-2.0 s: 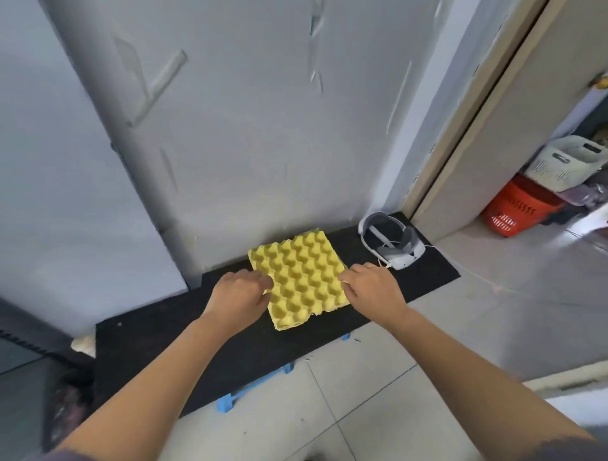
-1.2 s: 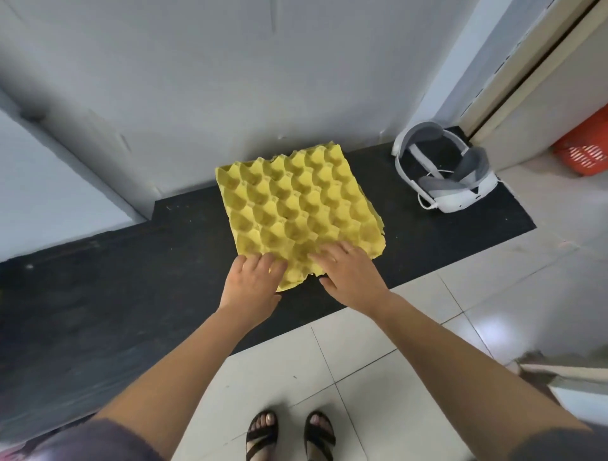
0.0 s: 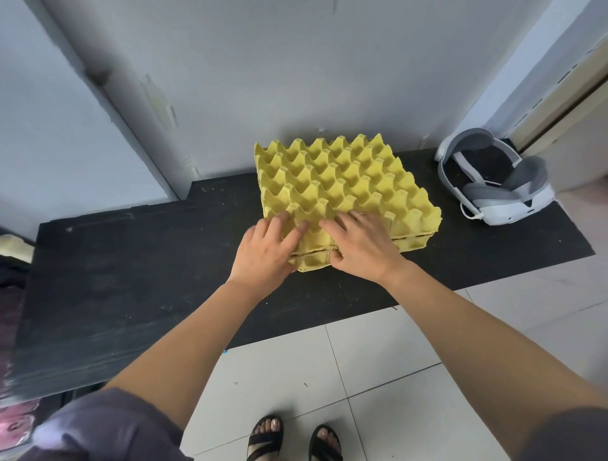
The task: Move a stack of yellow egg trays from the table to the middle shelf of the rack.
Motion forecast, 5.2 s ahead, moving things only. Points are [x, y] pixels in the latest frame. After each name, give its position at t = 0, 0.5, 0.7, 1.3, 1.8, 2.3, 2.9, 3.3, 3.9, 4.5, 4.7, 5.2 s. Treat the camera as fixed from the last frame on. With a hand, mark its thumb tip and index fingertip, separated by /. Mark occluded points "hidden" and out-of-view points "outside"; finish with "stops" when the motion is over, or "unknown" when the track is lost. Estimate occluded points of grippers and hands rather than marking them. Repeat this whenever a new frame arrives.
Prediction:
stack of yellow egg trays: [342, 193] [344, 174] [345, 170] [349, 162] [352, 152] [353, 157] [353, 32] outside hidden outside hidden hidden
yellow egg tray: hidden [315, 236] [315, 236] [310, 217] [325, 213] stops
left hand: [291, 268]/[299, 219] [302, 230]/[254, 168] [293, 219]/[265, 183] [261, 236]/[258, 200] [268, 249]/[266, 223] [296, 185]/[296, 168] outside unknown
right hand: [341, 252]/[328, 225] [340, 226]/[333, 194] [339, 215]/[334, 183] [345, 201]/[344, 167] [357, 191]/[352, 157] [355, 224]/[345, 191] outside unknown

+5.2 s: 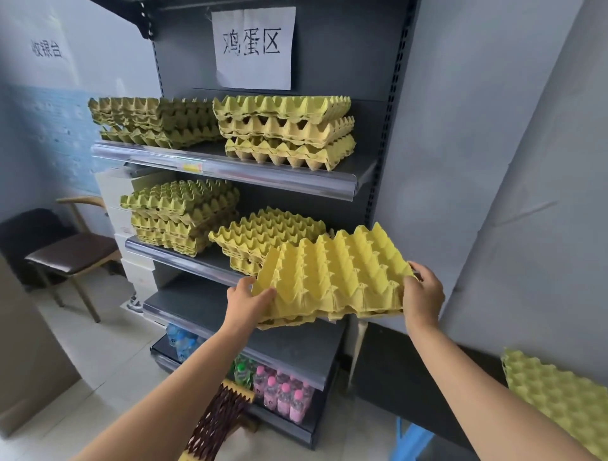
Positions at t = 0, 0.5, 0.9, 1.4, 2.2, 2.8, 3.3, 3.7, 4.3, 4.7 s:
stack of yellow egg trays: [334, 276] [318, 291] [278, 277] [279, 228] stops
left hand: [273, 288]/[256, 280] [236, 306]/[245, 301] [211, 286]/[203, 276] [237, 226]/[231, 220] [238, 226]/[235, 218] [292, 228]/[299, 219] [445, 280]/[452, 275] [547, 319]/[554, 318] [569, 365]/[570, 360] [541, 388]/[533, 369]
right hand: [409, 280]/[405, 263] [413, 305]/[400, 292] [351, 296]/[347, 280] [323, 237]/[328, 226] [306, 234]/[318, 227] [343, 244]/[348, 233] [551, 327]/[549, 313] outside outside outside

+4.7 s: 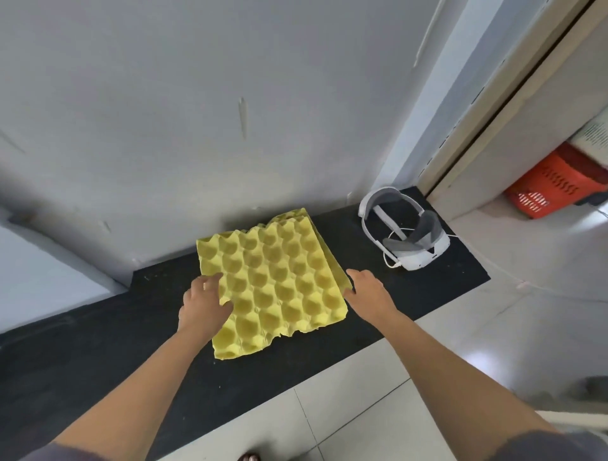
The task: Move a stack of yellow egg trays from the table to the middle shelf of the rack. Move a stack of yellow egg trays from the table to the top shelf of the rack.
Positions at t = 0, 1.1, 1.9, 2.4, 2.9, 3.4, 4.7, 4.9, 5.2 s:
yellow egg tray: [272, 285] [253, 155] hidden hidden hidden hidden hidden hidden hidden
left hand: [229, 302]/[218, 272] [82, 166]/[56, 121] unknown
right hand: [346, 287]/[348, 274] [438, 187]/[419, 148] unknown

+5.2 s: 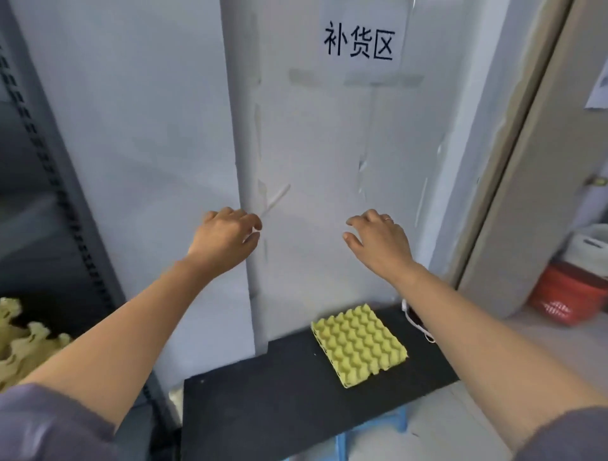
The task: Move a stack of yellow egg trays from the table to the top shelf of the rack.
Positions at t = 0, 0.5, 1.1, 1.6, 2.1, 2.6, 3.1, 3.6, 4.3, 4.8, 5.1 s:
stack of yellow egg trays: [359, 344] [359, 344] [359, 344] [357, 343] [349, 346] [345, 337] [346, 332] [340, 344] [346, 301] [345, 272] [324, 247]
left hand: [252, 229]/[254, 225] [322, 273]/[324, 269] [347, 335]/[343, 328] [344, 366]/[334, 360] [323, 362]/[315, 359] [314, 352]/[310, 345] [317, 348]/[310, 339] [313, 360]/[309, 352] [313, 313]/[306, 306] [303, 288]/[302, 276] [266, 269]/[271, 259]
right hand: [346, 230]/[349, 217] [375, 278]/[378, 272] [401, 327]/[402, 322] [390, 346]/[398, 343] [378, 345]/[387, 351] [390, 338]/[383, 336] [393, 342]/[386, 332] [385, 362]/[378, 348] [392, 311]/[387, 305] [407, 280]/[395, 279] [397, 260]/[383, 260]

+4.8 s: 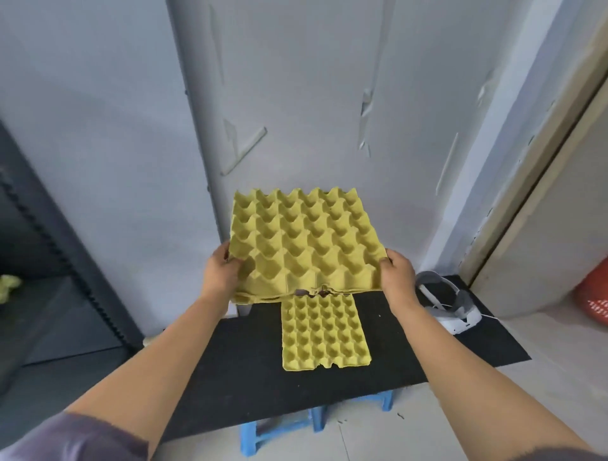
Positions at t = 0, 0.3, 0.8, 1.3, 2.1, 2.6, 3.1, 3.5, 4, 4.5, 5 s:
stack of yellow egg trays: [304, 243] [242, 207] outside hidden hidden hidden hidden hidden hidden hidden hidden
left hand: [242, 258]/[246, 243] [132, 233]/[146, 220] unknown
right hand: [385, 262]/[371, 259] [356, 238]/[336, 236] [113, 143]/[111, 171] unknown

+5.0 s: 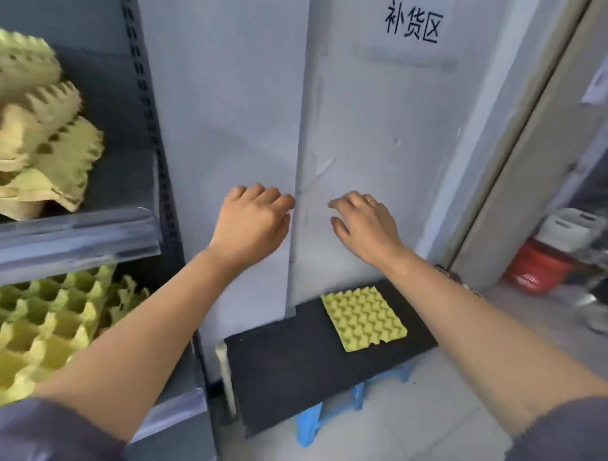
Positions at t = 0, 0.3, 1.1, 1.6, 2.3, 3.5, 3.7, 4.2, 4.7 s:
yellow egg tray: [363, 317] [363, 317] [363, 317] [361, 322] [368, 285] [307, 169] [204, 152] hidden hidden
left hand: [280, 216]/[279, 213] [340, 246]/[337, 248] [369, 298]/[368, 289] [350, 331]/[341, 318] [351, 289]/[347, 276] [316, 208]/[296, 190] [151, 231]/[116, 195] unknown
right hand: [334, 216]/[330, 201] [378, 257]/[374, 248] [409, 294]/[405, 289] [393, 323]/[394, 315] [408, 286]/[408, 277] [397, 184]/[394, 173] [339, 176]/[335, 161] outside outside

